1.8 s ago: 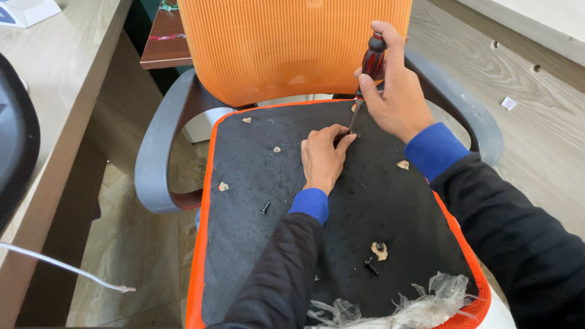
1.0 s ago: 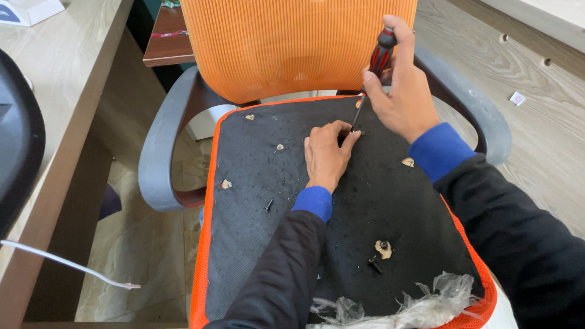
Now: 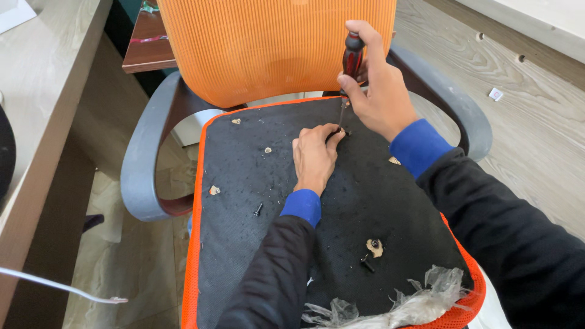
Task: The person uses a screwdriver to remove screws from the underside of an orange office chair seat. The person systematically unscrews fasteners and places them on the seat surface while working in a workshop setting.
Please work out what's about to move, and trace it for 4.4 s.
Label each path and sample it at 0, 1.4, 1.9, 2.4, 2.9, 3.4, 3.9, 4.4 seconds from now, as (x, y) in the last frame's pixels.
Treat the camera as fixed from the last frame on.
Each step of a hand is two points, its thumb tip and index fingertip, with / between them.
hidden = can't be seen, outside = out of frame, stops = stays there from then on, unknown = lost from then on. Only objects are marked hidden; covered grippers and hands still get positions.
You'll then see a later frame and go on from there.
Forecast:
right hand: (341, 78)/(356, 24) (352, 64)/(366, 29) (344, 65)/(347, 55) (357, 53)/(344, 56) (350, 57)/(351, 54) (350, 56)/(344, 56) (342, 62)/(341, 60) (343, 61)/(332, 57)

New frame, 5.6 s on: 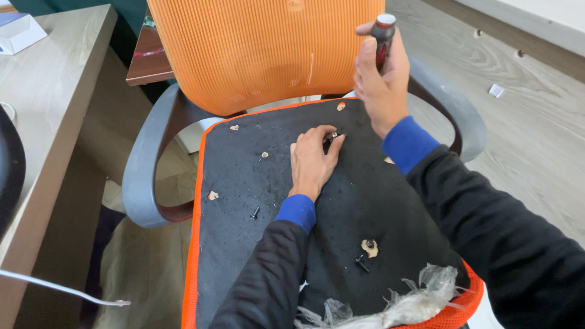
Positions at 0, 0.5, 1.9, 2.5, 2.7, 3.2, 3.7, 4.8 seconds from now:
red and black screwdriver: (379, 53) (381, 139) (378, 150) stops
left hand: (342, 138)/(333, 131) (340, 148)/(337, 124) (343, 151)/(339, 134) stops
right hand: (365, 43)/(361, 38) (366, 112)/(368, 123) (362, 131)/(360, 133) (359, 134)/(360, 133) (360, 136)/(360, 134) (364, 136)/(361, 134) stops

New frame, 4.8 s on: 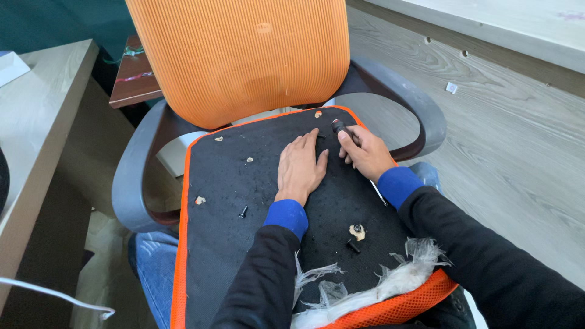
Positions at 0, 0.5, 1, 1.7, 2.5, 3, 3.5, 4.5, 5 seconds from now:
red and black screwdriver: (355, 148) (358, 147) (357, 145) (345, 117) (346, 130) (357, 139) (357, 141) (312, 80) (301, 83)
left hand: (326, 152)/(314, 128) (327, 153)/(308, 130) (327, 149)/(312, 126) (314, 136)/(307, 133) (309, 143)/(297, 129) (240, 170)/(202, 163) (238, 167)/(206, 156) (306, 140)/(302, 134) (308, 139)/(302, 135)
right hand: (340, 134)/(338, 133) (347, 130)/(341, 133) (346, 128)/(342, 129) (343, 94)/(332, 103) (331, 119)/(338, 119) (337, 135)/(348, 126) (342, 141)/(356, 131) (313, 67)/(308, 63) (293, 87)/(302, 55)

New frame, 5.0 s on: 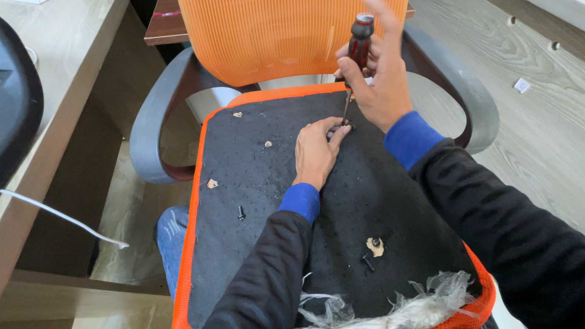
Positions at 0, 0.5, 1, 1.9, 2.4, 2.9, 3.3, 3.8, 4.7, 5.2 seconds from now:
red and black screwdriver: (356, 58) (351, 65) (361, 63) (371, 63) (364, 59) (356, 56) (363, 57) (363, 59) (366, 55) (393, 44)
right hand: (345, 62)/(368, 17) (341, 73)/(358, 17) (348, 70)/(373, 13) (359, 73)/(388, 13) (352, 70)/(376, 7) (343, 55)/(364, 8) (401, 13)/(352, 37) (366, 35)/(353, 38) (377, 31)/(355, 37) (402, 20)/(392, 14)

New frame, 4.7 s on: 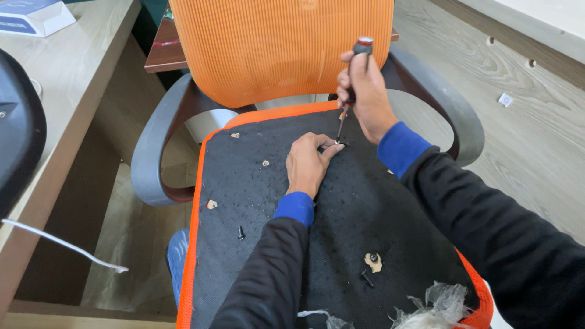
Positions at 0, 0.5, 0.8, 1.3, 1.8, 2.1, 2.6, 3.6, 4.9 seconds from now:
red and black screwdriver: (355, 78) (378, 67) (378, 74) (357, 76) (353, 78) (353, 78) (355, 82) (345, 80) (352, 79)
left hand: (341, 147)/(331, 144) (342, 144)/(341, 137) (342, 143)/(332, 142) (340, 146)/(330, 143) (339, 146)/(333, 141) (340, 146)/(334, 141) stops
right hand: (363, 56)/(344, 62) (384, 46)/(375, 41) (387, 53)/(377, 49) (375, 54)/(353, 49) (373, 55)/(345, 55) (381, 50)/(343, 62) (381, 56)/(345, 69) (341, 61)/(338, 62) (346, 64)/(348, 61)

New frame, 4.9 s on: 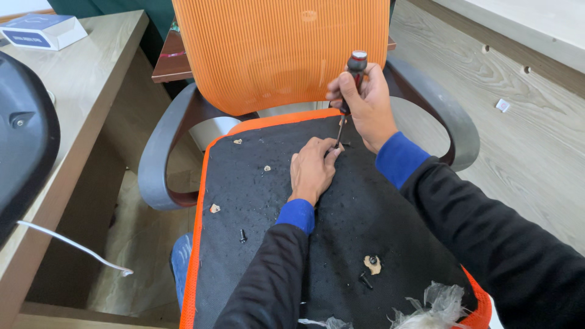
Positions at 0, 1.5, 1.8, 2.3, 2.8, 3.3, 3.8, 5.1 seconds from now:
right hand: (345, 74)/(347, 72) (347, 74)/(338, 77) (362, 74)/(348, 70) (360, 77)/(337, 73) (347, 77)/(341, 74) (350, 69)/(342, 73) (353, 68)/(344, 69) (352, 73)/(347, 73)

